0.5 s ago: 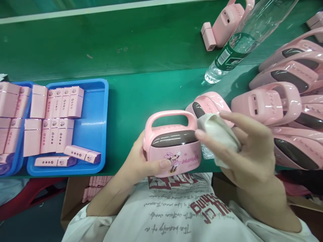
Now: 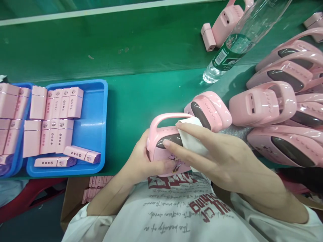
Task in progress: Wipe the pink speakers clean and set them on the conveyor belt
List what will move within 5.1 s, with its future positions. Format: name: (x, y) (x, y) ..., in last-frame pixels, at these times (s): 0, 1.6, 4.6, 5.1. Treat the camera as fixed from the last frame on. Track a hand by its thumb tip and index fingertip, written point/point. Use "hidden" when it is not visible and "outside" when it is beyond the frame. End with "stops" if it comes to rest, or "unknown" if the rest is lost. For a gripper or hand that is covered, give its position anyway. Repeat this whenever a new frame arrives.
pink Minnie speaker: (169, 148) (158, 152) hidden (158, 143)
white wiping cloth: (192, 136) (163, 141) (167, 148) (177, 145)
left hand: (179, 164)/(175, 130) (161, 151)/(159, 128) unknown
right hand: (195, 151)/(170, 144) (165, 158)/(151, 148) (172, 163)/(155, 152) (179, 160)/(165, 143)

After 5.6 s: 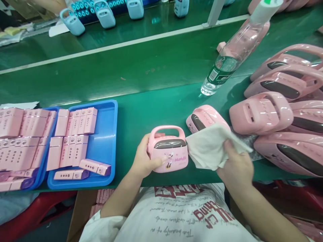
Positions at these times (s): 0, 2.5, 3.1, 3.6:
pink Minnie speaker: (169, 152) (180, 133) (271, 134) hidden
white wiping cloth: (213, 147) (198, 158) (301, 145) (305, 145)
left hand: (167, 159)/(161, 137) (184, 151)/(165, 128) (265, 153)/(209, 98) unknown
right hand: (220, 139)/(212, 137) (212, 183)/(182, 157) (304, 123)/(283, 114) (320, 119)/(281, 108)

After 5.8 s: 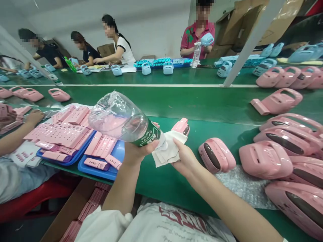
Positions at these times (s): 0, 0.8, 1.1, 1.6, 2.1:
clear bottle with green label: (126, 122) (129, 109) (128, 107) (129, 104) (128, 103)
left hand: (159, 140)/(150, 124) (165, 134)/(156, 119) (167, 133)/(157, 118) (169, 132)/(159, 117) (168, 132)/(156, 115)

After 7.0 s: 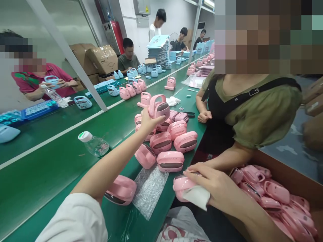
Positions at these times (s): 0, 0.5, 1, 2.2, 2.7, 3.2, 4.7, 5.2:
pink Minnie speaker: (159, 109) (160, 106) (162, 104) (125, 104) stops
pink Minnie speaker: (186, 188) (166, 190) (158, 179) (85, 223) outside outside hidden outside
white wiping cloth: (198, 196) (184, 194) (185, 174) (136, 155) outside (81, 204) outside (113, 199)
left hand: (164, 117)/(153, 110) (165, 110)/(155, 107) (167, 110)/(157, 107) (57, 232)/(81, 197) unknown
right hand: (194, 185)/(185, 175) (177, 179)/(171, 181) (174, 164)/(175, 163) (129, 142)/(129, 146) outside (75, 216)/(74, 205) outside (101, 217)/(103, 197)

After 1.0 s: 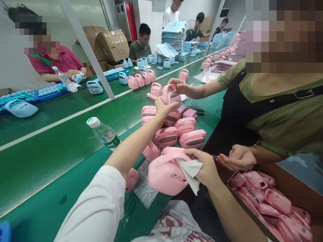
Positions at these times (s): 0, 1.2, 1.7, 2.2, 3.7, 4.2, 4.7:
pink Minnie speaker: (172, 97) (135, 92) stops
pink Minnie speaker: (169, 173) (91, 202) (71, 229) outside hidden outside outside
white wiping cloth: (191, 171) (143, 146) outside (87, 184) outside (117, 183) (107, 191)
left hand: (177, 103)/(167, 99) (66, 206)/(88, 178) unknown
right hand: (181, 159)/(181, 158) (137, 132)/(136, 136) outside (82, 194)/(81, 184) outside (105, 198)/(107, 180) (106, 189)/(105, 180)

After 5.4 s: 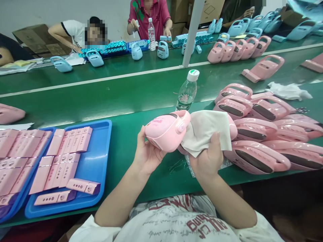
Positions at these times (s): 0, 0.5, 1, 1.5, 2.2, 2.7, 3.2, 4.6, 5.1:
pink Minnie speaker: (167, 132) (165, 133) (168, 131) (162, 137) (154, 132) (153, 130) (161, 131) hidden hidden
white wiping cloth: (207, 132) (191, 111) (189, 103) (204, 109) (173, 133) (179, 115) (177, 105) hidden hidden
left hand: (145, 127)/(160, 124) (152, 127)/(169, 126) (151, 136)/(152, 122) (157, 148)/(148, 128) (140, 131)/(152, 125) (142, 131)/(165, 135) (147, 133)/(169, 140) unknown
right hand: (220, 129)/(208, 117) (194, 109)/(183, 111) (179, 100)/(169, 108) (215, 94)/(201, 98) (167, 142)/(163, 125) (178, 110)/(174, 111) (163, 108)/(162, 112) unknown

